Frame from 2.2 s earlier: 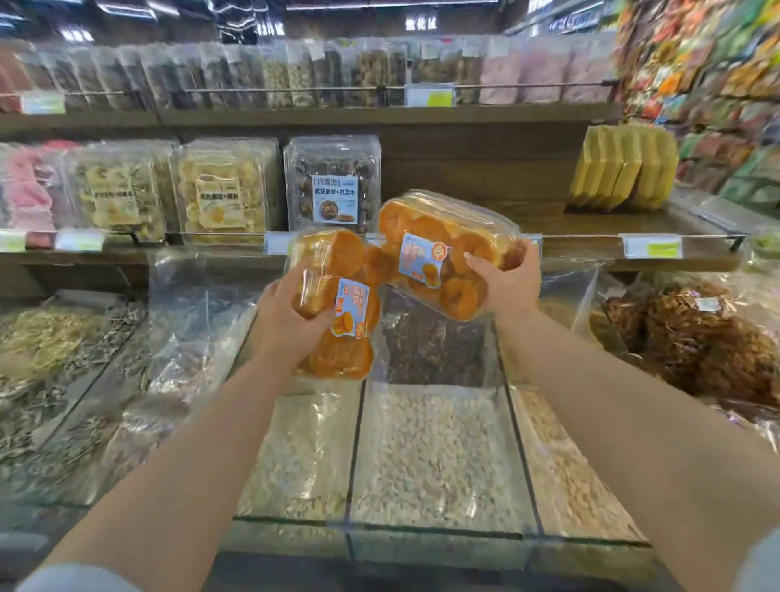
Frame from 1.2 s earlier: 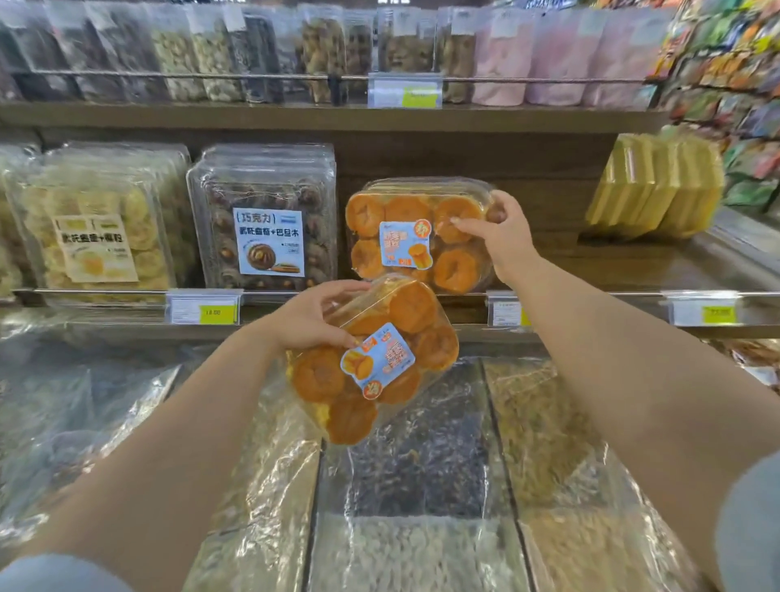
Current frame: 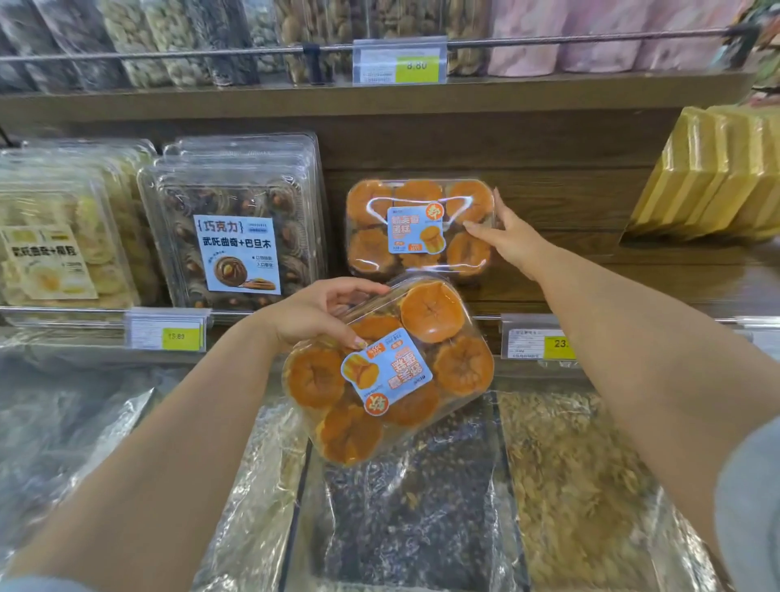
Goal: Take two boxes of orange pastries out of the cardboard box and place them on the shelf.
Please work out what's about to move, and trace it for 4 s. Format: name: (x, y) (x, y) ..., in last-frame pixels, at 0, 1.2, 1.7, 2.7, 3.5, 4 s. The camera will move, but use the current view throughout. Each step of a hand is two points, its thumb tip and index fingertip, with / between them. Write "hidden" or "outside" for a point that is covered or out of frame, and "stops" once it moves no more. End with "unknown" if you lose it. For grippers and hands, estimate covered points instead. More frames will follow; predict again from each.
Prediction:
clear box of orange cakes with blue label: (419, 228) hidden (427, 212) stops
clear box of orange cakes with blue label: (389, 369) (424, 197) (427, 242) (442, 236) (435, 244) (436, 227)
left hand: (364, 352)/(390, 297) (400, 210)/(317, 210) (377, 231)/(338, 247) (407, 241)/(366, 217) (389, 224)/(365, 230) (383, 243)/(356, 223)
right hand: (460, 227)/(495, 189) (523, 223)/(481, 239) (486, 224)/(488, 233) (510, 228)/(514, 212) (500, 220)/(492, 234) (504, 212)/(506, 208)

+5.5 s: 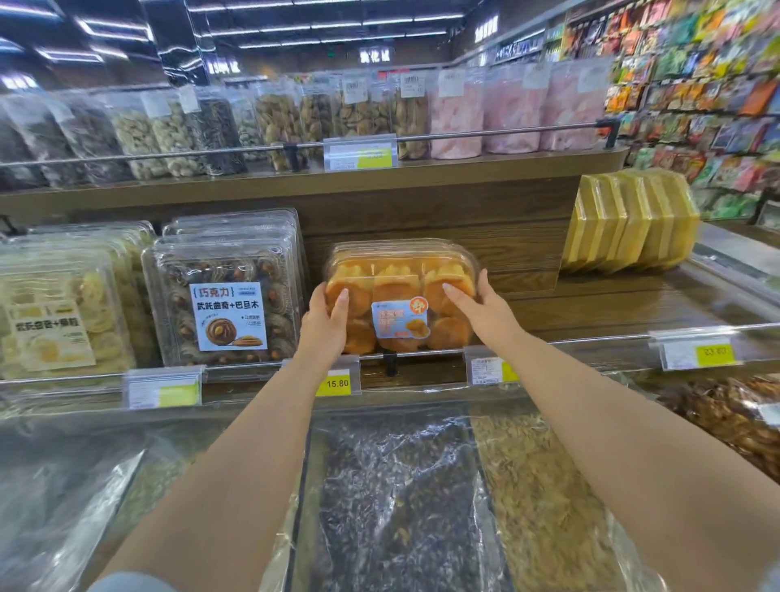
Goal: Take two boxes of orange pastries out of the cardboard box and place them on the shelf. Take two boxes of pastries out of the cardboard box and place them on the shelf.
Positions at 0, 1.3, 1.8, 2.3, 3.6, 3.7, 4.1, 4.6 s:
clear box of orange cakes with blue label: (401, 305) (406, 311) (401, 334) (401, 334) hidden hidden hidden hidden
left hand: (343, 285)/(327, 281) (360, 313)/(322, 305) (378, 372)/(344, 354) outside unknown
right hand: (442, 283)/(484, 267) (449, 330)/(496, 287) (482, 394)/(536, 347) outside unknown

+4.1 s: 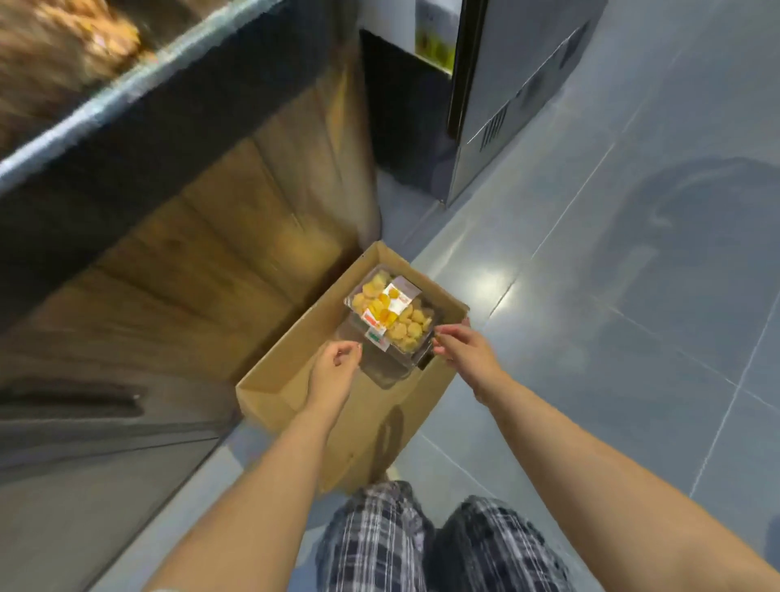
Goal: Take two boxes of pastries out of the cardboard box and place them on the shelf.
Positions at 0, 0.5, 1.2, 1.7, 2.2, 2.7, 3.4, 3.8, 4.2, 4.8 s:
clear box of yellow cookies: (391, 309) (391, 309) (385, 329) (370, 352) (336, 379) (340, 376) (330, 378) (333, 381) (319, 388) hidden
clear box of brown cookies: (383, 353) (383, 353) (383, 353) (376, 372) (360, 367) (356, 371) (335, 376) (342, 377) (321, 377) hidden
left hand: (357, 345)/(360, 344) (375, 332)/(373, 331) (385, 322)/(371, 331) (371, 353)/(370, 350) (341, 378)/(324, 379) (347, 371)/(324, 374) (343, 377)/(319, 378) (343, 376)/(318, 380) (332, 387)/(300, 392) outside
right hand: (439, 334)/(432, 333) (418, 313)/(422, 305) (407, 319)/(412, 311) (387, 331)/(397, 341) (389, 324)/(405, 311) (386, 333)/(404, 327) (367, 347)/(380, 337) (370, 343)/(385, 318) (381, 329)/(390, 325) (385, 505)/(398, 450)

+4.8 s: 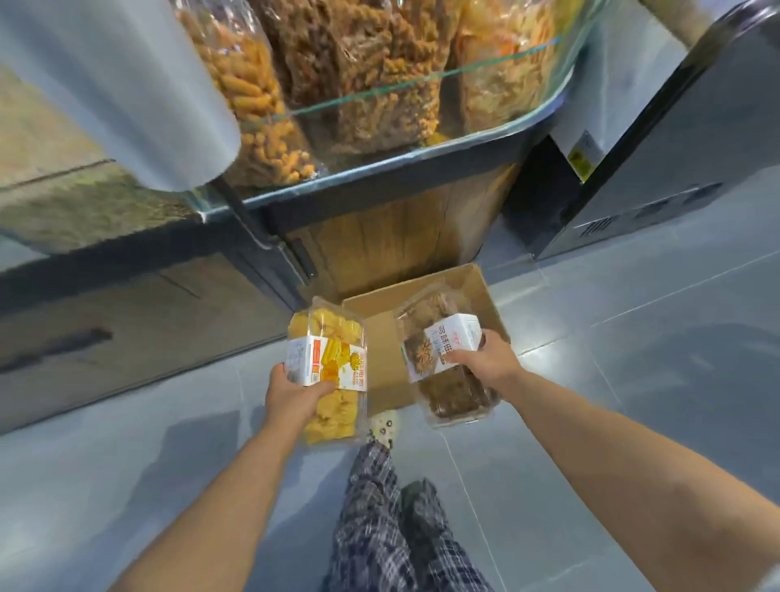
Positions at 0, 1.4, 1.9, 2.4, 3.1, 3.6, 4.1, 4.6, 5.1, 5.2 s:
clear box of yellow cookies: (328, 372) outside outside outside outside outside outside outside outside outside
clear box of brown cookies: (444, 354) outside outside outside outside outside outside outside outside outside
left hand: (336, 381)/(303, 366) outside outside outside outside outside outside outside outside outside
right hand: (446, 360)/(459, 347) outside outside outside outside outside outside outside outside outside

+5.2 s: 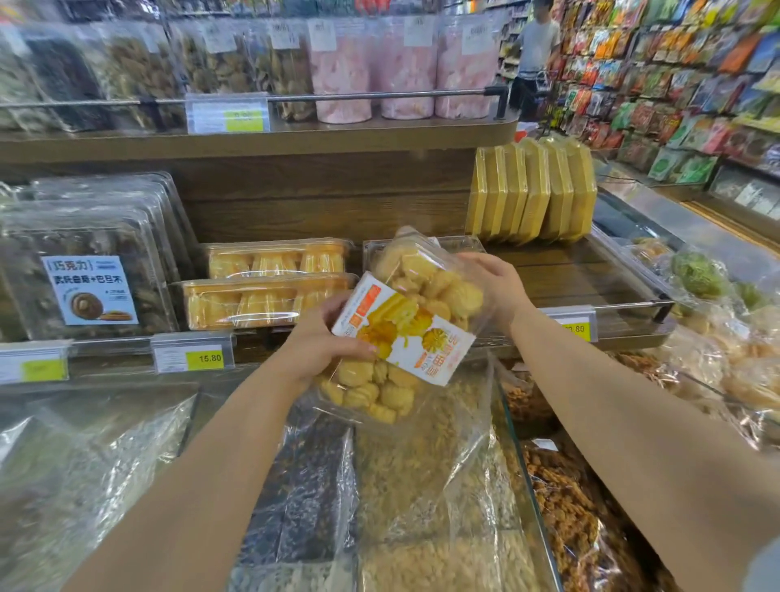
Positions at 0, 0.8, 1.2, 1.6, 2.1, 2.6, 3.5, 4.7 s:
clear box of orange cakes with blue label: (266, 303) (266, 303) (266, 303) (266, 303) (266, 303) (266, 303) (266, 303) (270, 280)
clear box of yellow cookies: (402, 330) (435, 241) (435, 250) (454, 250) (448, 269) (445, 266) (453, 277) (453, 277)
left hand: (378, 359)/(375, 304) (408, 246)/(386, 267) (389, 247)/(371, 259) (409, 273)/(388, 252) (412, 283)/(382, 241) (415, 281)/(378, 236) (406, 294)/(364, 267) (238, 310)/(195, 258)
right hand: (460, 263)/(452, 261) (482, 256)/(481, 251) (476, 233)/(486, 242) (495, 261)/(497, 249) (489, 285)/(493, 237) (474, 272)/(488, 233) (501, 257)/(533, 245) (308, 305)/(338, 263)

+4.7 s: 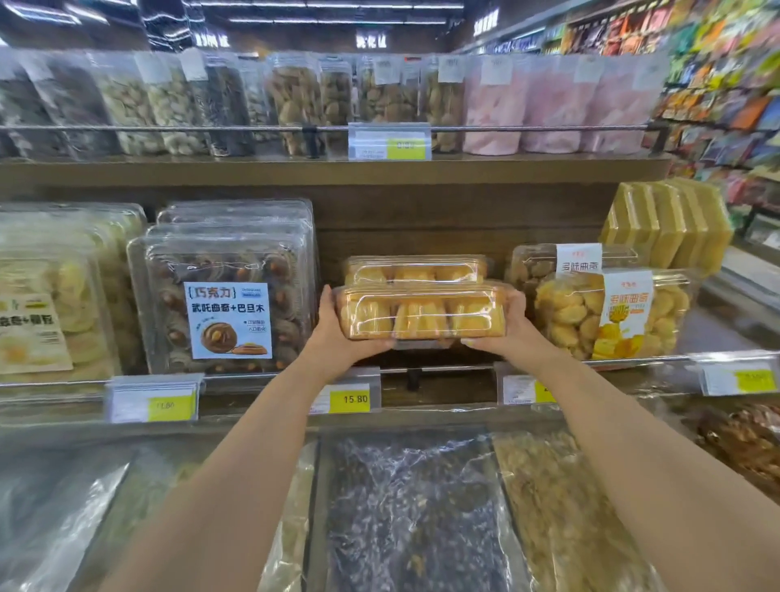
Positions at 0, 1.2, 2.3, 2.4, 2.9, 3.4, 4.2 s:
clear box of yellow cookies: (613, 315) (613, 315) (617, 313) (615, 314) (593, 313) stops
left hand: (390, 344)/(332, 287) (387, 267)/(354, 266) (596, 335)/(529, 299) (588, 326)/(520, 294) (561, 318)/(514, 283) (558, 324)/(513, 277) (556, 328)/(517, 282)
right hand: (463, 341)/(491, 296) (487, 277)/(501, 267) (669, 314)/(685, 307) (689, 297)/(712, 298) (676, 274)/(649, 291) (666, 266)/(634, 288) (680, 274)/(685, 280)

